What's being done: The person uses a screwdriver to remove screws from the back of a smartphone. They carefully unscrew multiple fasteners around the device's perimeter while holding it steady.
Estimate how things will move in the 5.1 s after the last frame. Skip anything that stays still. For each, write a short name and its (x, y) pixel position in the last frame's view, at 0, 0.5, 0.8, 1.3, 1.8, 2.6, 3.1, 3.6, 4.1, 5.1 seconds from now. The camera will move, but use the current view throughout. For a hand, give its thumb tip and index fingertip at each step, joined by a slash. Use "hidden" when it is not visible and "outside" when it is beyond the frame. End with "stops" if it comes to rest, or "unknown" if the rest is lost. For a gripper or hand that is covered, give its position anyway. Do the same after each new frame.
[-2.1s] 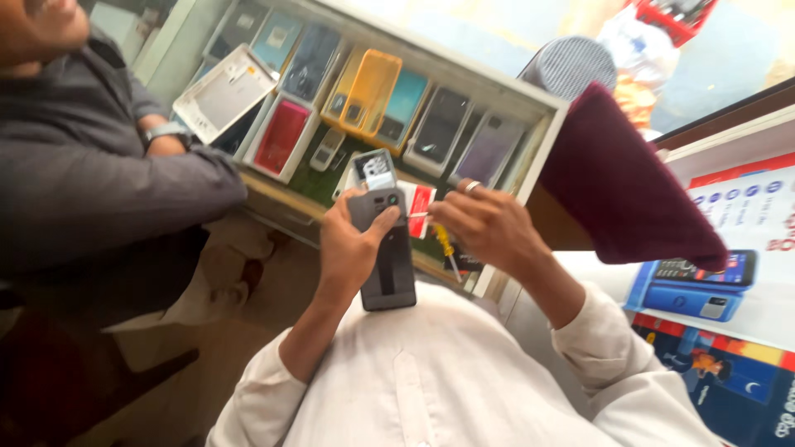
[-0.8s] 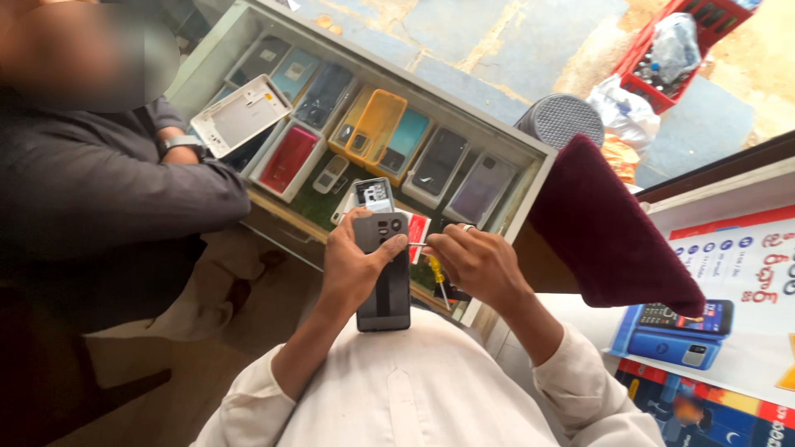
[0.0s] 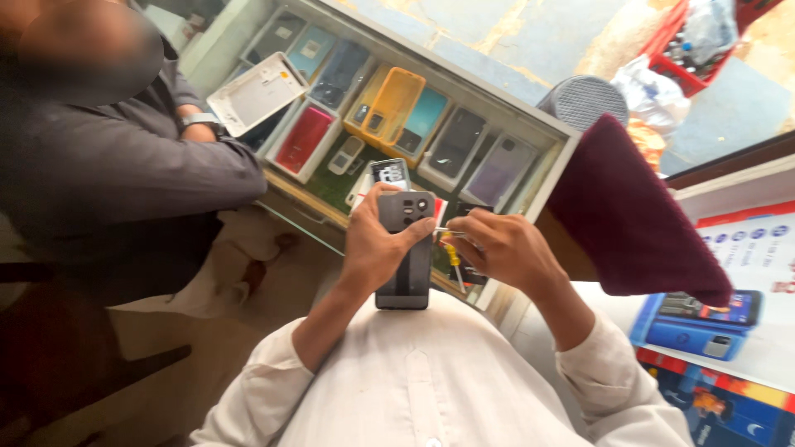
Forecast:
dark grey smartphone: (405, 250) (430, 272) (442, 291) (436, 321) (452, 357) (458, 350) (396, 322) (388, 304) (391, 285) (389, 281)
thin silver metal tool: (447, 230) (475, 249) (493, 268) (490, 304) (503, 335) (513, 332) (450, 309) (431, 288) (432, 271) (432, 269)
left hand: (434, 222)/(409, 199) (462, 242)/(433, 212) (473, 261)/(442, 229) (463, 290)/(436, 257) (472, 320)/(455, 291) (488, 320)/(464, 285) (421, 293)/(399, 265) (411, 284)/(395, 255) (413, 262)/(402, 243) (412, 258)/(398, 234)
right hand: (446, 244)/(455, 233) (479, 252)/(485, 246) (492, 273)/(501, 265) (488, 311)/(493, 297) (510, 341)/(514, 332) (515, 336)/(519, 329) (443, 316)/(451, 304) (441, 291)/(436, 284) (435, 277)/(439, 270) (430, 276)/(440, 272)

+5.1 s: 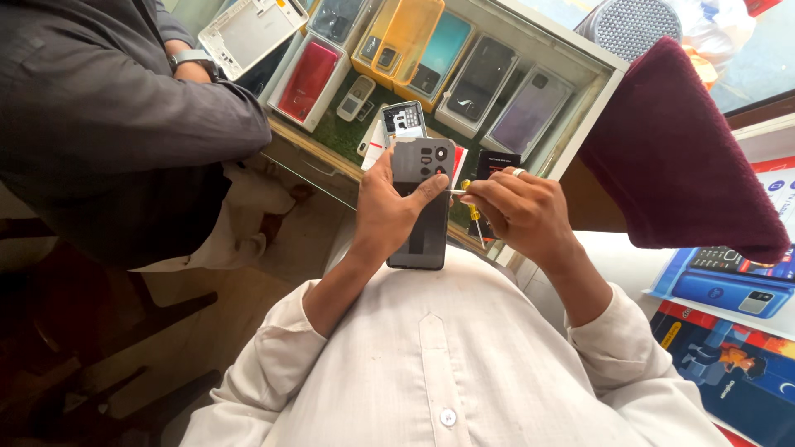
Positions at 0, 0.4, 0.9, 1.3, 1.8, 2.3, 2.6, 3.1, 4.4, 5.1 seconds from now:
dark grey smartphone: (420, 204) (422, 206) (419, 210) (412, 210) (412, 211) (412, 226) (409, 234) (414, 241) (414, 254) (416, 240)
thin silver metal tool: (465, 192) (473, 196) (470, 205) (454, 210) (459, 202) (456, 218) (454, 229) (465, 236) (456, 249) (486, 228)
left hand: (445, 179)/(430, 155) (451, 185)/(432, 159) (446, 187)/(427, 161) (441, 194)/(420, 161) (428, 187)/(425, 167) (435, 217)/(422, 181) (437, 228)/(421, 189) (441, 229)/(428, 211) (441, 255)/(430, 225) (438, 244)/(425, 211)
right hand: (462, 199)/(473, 196) (469, 205)/(478, 196) (464, 212)/(470, 201) (455, 213)/(456, 207) (463, 207)/(466, 201) (463, 226)/(459, 220) (458, 234)/(459, 236) (464, 240)/(465, 233) (463, 252)/(461, 248) (458, 233)/(463, 233)

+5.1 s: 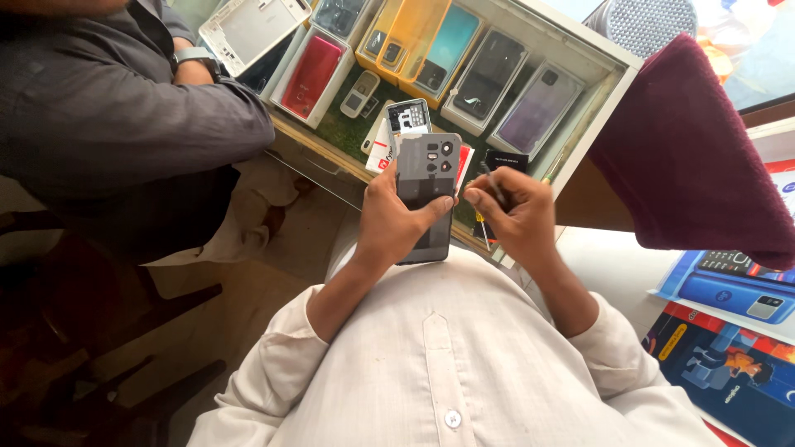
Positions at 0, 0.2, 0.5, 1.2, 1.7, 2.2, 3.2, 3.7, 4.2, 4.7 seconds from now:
dark grey smartphone: (427, 199) (431, 190) (437, 182) (448, 180) (457, 177) (422, 190) (422, 190) (425, 198) (444, 202) (437, 220)
thin silver metal tool: (496, 189) (487, 197) (487, 178) (486, 175) (491, 169) (487, 172) (464, 178) (472, 191) (501, 187) (481, 213)
left hand: (450, 202)/(436, 170) (449, 197)/(430, 166) (450, 189)/(431, 160) (452, 189)/(444, 165) (454, 184)/(450, 163) (446, 185)/(433, 162) (452, 185)/(434, 161) (458, 193)/(439, 170) (470, 197)/(459, 171) (469, 214)/(452, 187)
right hand: (468, 194)/(473, 194) (459, 188)/(456, 188) (456, 181)/(455, 183) (458, 177)/(460, 183) (459, 170)/(463, 176) (484, 176)/(480, 168) (470, 180)/(463, 169) (491, 198)/(469, 185) (505, 190)/(507, 183) (488, 216)/(486, 211)

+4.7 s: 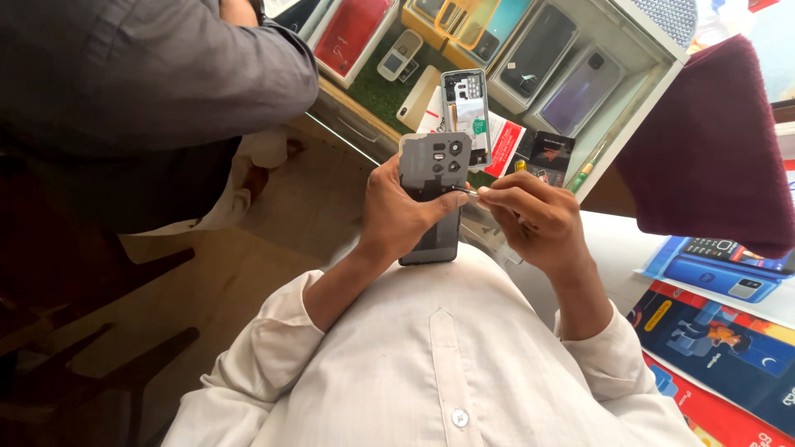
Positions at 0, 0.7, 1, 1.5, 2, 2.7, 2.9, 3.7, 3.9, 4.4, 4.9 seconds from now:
dark grey smartphone: (432, 197) (416, 189) (409, 174) (416, 169) (399, 176) (405, 193) (400, 196) (406, 204) (409, 203) (401, 203) (405, 188)
thin silver metal tool: (477, 194) (471, 184) (461, 167) (465, 166) (457, 172) (458, 191) (460, 195) (453, 196) (456, 197) (449, 204) (452, 179)
left hand: (466, 194)/(450, 165) (448, 178)/(441, 166) (438, 160)/(433, 147) (434, 145)/(440, 141) (426, 160)/(422, 153) (436, 182)/(424, 163) (429, 186)/(421, 169) (424, 181)/(423, 178) (435, 197)/(427, 180) (432, 198)/(421, 178) (435, 176)/(430, 168)
right hand: (483, 197)/(483, 192) (475, 184)/(479, 177) (471, 170)/(469, 164) (473, 168)/(474, 167) (454, 177)/(463, 170) (464, 191)/(461, 187) (459, 197)/(465, 190) (458, 202)/(462, 194) (460, 202)/(465, 195) (452, 213)/(457, 205) (455, 191)/(456, 177)

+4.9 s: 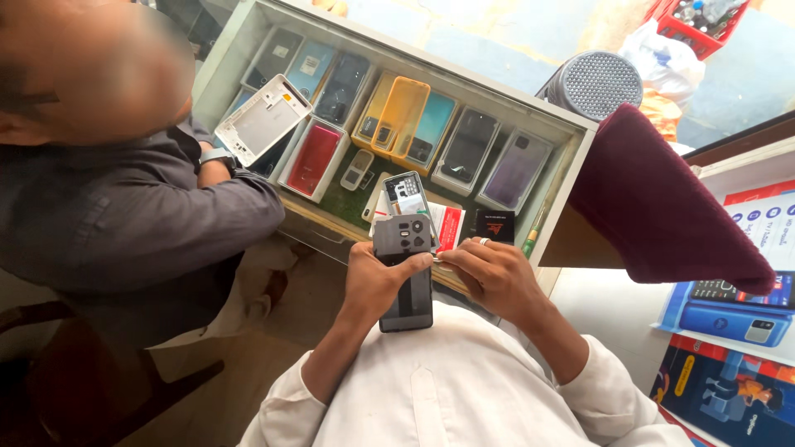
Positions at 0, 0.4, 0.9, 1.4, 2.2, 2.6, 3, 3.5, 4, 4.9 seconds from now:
thin silver metal tool: (441, 258) (449, 262) (457, 268) (451, 258) (451, 265) (454, 267) (450, 267) (454, 264) (460, 264) (455, 259)
left hand: (427, 258)/(423, 252) (438, 257)/(432, 245) (439, 257)/(438, 255) (423, 254)/(428, 253) (440, 268)/(425, 248) (438, 268)/(436, 258) (433, 266)/(430, 259) (437, 260)/(436, 256) (440, 259)/(440, 253) (432, 256)/(433, 248)
right hand: (446, 267)/(443, 256) (454, 276)/(452, 262) (464, 269)/(461, 265) (458, 266)/(452, 256) (461, 273)/(448, 261) (459, 276)/(454, 265) (456, 273)/(456, 266) (460, 271)/(463, 264) (464, 270)/(469, 263) (457, 264)/(465, 258)

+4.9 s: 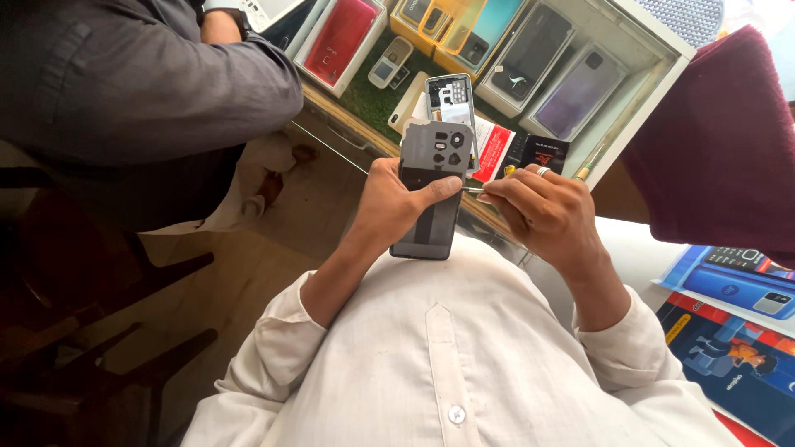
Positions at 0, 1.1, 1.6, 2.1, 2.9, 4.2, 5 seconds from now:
dark grey smartphone: (430, 190) (422, 197) (410, 209) (410, 211) (383, 209) (417, 222) (461, 189)
thin silver metal tool: (479, 191) (470, 203) (458, 204) (456, 207) (425, 209) (454, 234) (494, 212)
left hand: (455, 184)/(455, 175) (449, 197)/(445, 185) (434, 203)/(428, 194) (431, 201)/(427, 194) (409, 205)/(400, 194) (442, 221)/(436, 215) (478, 196)/(478, 184)
right hand: (481, 197)/(491, 192) (472, 208)/(476, 207) (467, 206)/(464, 200) (460, 210)/(467, 204) (442, 220)/(433, 208) (459, 241)/(463, 235) (502, 218)/(501, 207)

